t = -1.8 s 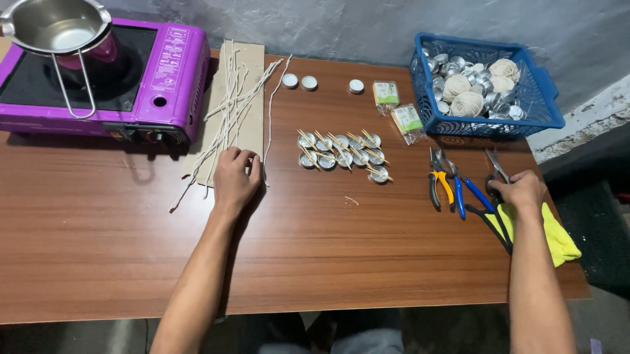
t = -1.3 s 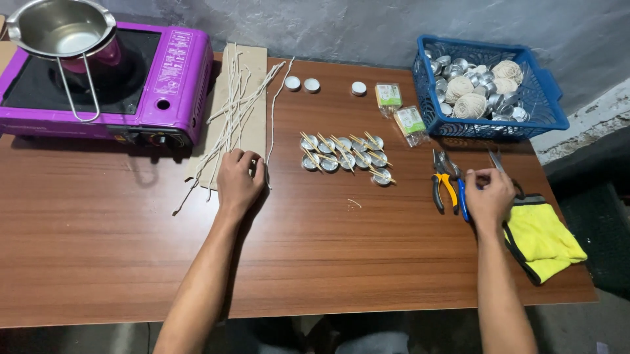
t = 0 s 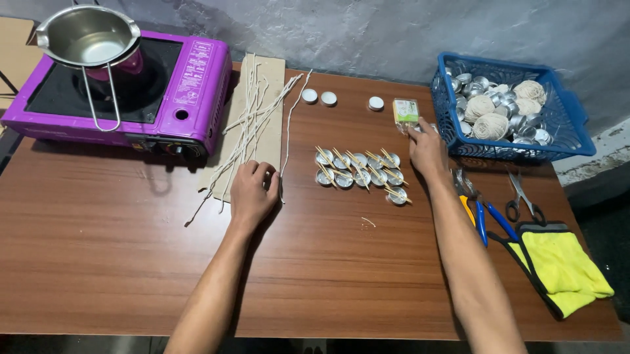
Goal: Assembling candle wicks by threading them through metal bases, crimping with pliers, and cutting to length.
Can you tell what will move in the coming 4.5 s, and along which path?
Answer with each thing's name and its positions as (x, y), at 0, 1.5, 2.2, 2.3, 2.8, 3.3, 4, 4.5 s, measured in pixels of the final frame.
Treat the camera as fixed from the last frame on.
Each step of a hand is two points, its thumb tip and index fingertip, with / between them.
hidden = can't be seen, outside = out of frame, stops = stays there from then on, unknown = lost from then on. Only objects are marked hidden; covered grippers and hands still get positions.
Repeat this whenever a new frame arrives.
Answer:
pair of wooden toothpicks: hidden hidden hidden hidden hidden hidden (428, 157) (390, 199)
left hand: (276, 175)/(272, 175) (276, 177)/(272, 176) (276, 176)/(272, 176) (276, 176)/(272, 176) (275, 177)/(272, 176) (275, 175)/(272, 175) (274, 175)/(272, 175) (264, 171)/(260, 174)
right hand: (414, 139)/(407, 130) (409, 136)/(411, 134) (405, 130)/(402, 126) (403, 131)/(403, 128) (405, 131)/(407, 131) (411, 132)/(414, 135) (440, 158)/(439, 163) (401, 202)/(404, 205)

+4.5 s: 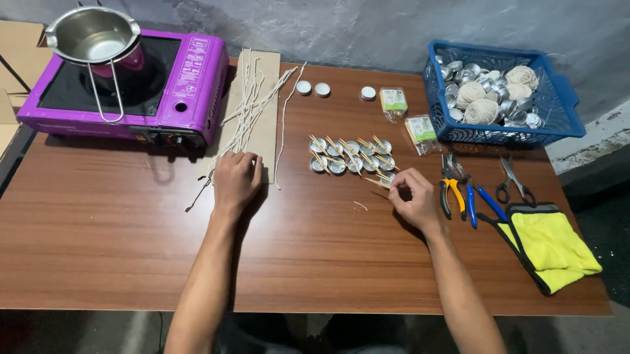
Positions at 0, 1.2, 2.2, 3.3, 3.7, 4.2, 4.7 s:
pair of wooden toothpicks: (380, 184) (353, 203) (355, 203) (351, 204) (353, 205) stops
left hand: (259, 159)/(256, 162) (338, 201)/(343, 204) (340, 202)/(339, 204) (341, 202)/(342, 204) (347, 207)/(347, 206) (345, 204)/(342, 217) (345, 209)/(340, 214)
right hand: (391, 186)/(393, 189) (365, 204)/(368, 205) (359, 207)/(361, 197) (362, 204)/(360, 202) stops

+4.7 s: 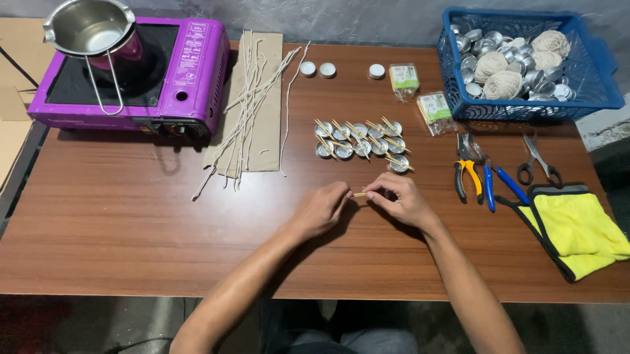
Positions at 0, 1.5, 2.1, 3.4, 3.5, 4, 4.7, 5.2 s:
pair of wooden toothpicks: (359, 195) (356, 186) (354, 181) (355, 188) stops
short piece of wick: hidden (370, 190) (385, 172) (363, 185) (362, 186) hidden hidden hidden
left hand: (350, 196)/(344, 201) (340, 192)/(336, 198) (340, 187)/(334, 196) (341, 191)/(335, 203) stops
right hand: (367, 193)/(364, 192) (373, 193)/(375, 188) (389, 177)/(387, 176) (363, 193)/(362, 174) (362, 194)/(358, 180) (360, 193)/(354, 186) (362, 196)/(357, 193) (362, 193)/(358, 193)

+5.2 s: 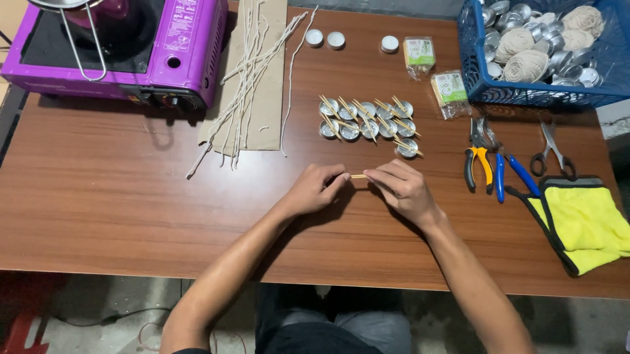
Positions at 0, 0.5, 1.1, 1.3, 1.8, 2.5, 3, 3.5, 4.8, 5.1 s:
coil of thin metal wire: (487, 137) (487, 137) (487, 137) (487, 137) (487, 137) (487, 137) (487, 137) (487, 137) (457, 169) (384, 208)
left hand: (348, 175)/(340, 187) (351, 181)/(361, 169) (359, 178)/(360, 183) (358, 175)/(359, 180) (357, 181)/(352, 183) (359, 180)/(364, 181) (354, 179)/(362, 173) (351, 184)/(357, 177) (347, 175)/(352, 171) (351, 173)/(355, 171)
right hand: (368, 178)/(365, 177) (372, 174)/(370, 171) (369, 172)/(367, 170) (367, 171)/(365, 169) (368, 173)/(363, 167) (373, 175)/(370, 174) (372, 174)/(367, 171) (372, 174)/(366, 171) (454, 147)/(449, 144) (383, 182)/(381, 176)

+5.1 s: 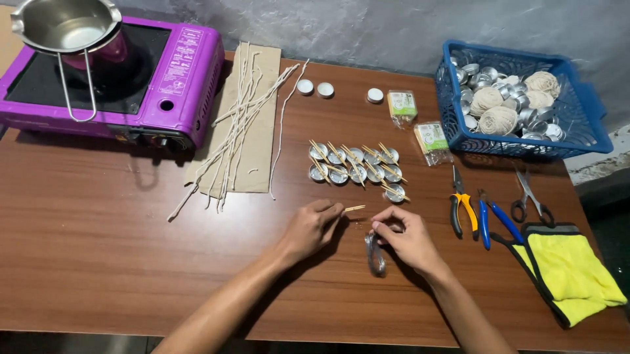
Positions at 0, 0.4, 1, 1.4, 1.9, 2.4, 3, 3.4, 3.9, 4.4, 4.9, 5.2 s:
pair of wooden toothpicks: (351, 208) (351, 209) (350, 209) (355, 214) (357, 219) (358, 221) (365, 226) (365, 225) (364, 225) (365, 225) (365, 224) (360, 229)
coil of thin metal wire: (375, 254) (389, 249) (401, 252) (377, 243) (370, 259) (372, 260) (357, 264) (363, 263) (363, 262) (349, 256) (351, 255) (359, 262)
left hand: (342, 217)/(346, 215) (339, 218)/(344, 215) (338, 218)/(344, 215) (343, 222)/(347, 223) (348, 233)/(352, 230) (348, 233)/(352, 231) (347, 230)/(350, 231) (346, 233)/(350, 230) (346, 234)/(351, 230) (349, 232)/(353, 232) stops
right hand: (373, 226)/(371, 219) (382, 225)/(380, 218) (403, 226)/(403, 217) (375, 226)/(374, 213) (365, 231)/(363, 213) (365, 226)/(359, 217) (367, 231)/(366, 224) (369, 233)/(365, 228) (369, 234)/(366, 230) (367, 232)/(365, 227) stops

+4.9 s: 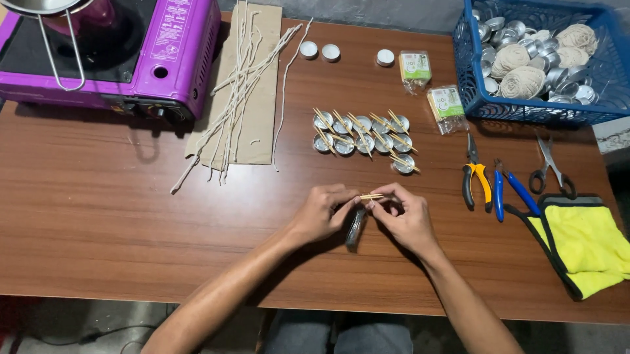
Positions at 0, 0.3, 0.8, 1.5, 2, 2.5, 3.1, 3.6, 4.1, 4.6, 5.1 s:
pair of wooden toothpicks: (370, 197) (365, 201) (365, 208) (364, 218) (368, 225) (368, 229) (364, 199) (363, 193) (374, 227) (367, 199) (372, 221)
short piece of wick: hidden hidden hidden hidden hidden hidden hidden (366, 197) (375, 231) (370, 202) (374, 224)
coil of thin metal wire: (355, 228) (363, 234) (367, 237) (370, 241) (384, 242) hidden hidden hidden hidden hidden hidden
left hand: (356, 203)/(362, 205) (355, 204)/(362, 207) (354, 210)/(362, 216) (353, 216)/(364, 218) (352, 223)/(362, 226) (350, 225)/(357, 232) (354, 203)/(359, 208) (350, 196)/(358, 196) (359, 227)/(370, 227) (356, 207)/(365, 206) (358, 223)/(368, 224)
right hand: (372, 208)/(371, 197) (371, 206)/(367, 199) (367, 212)/(367, 206) (368, 223)/(364, 221) (374, 218)/(371, 219) (375, 224)/(377, 222) (374, 207)/(371, 204) (372, 210)/(366, 208) (379, 210)/(378, 213) (373, 208)/(370, 206) (377, 208)/(375, 212)

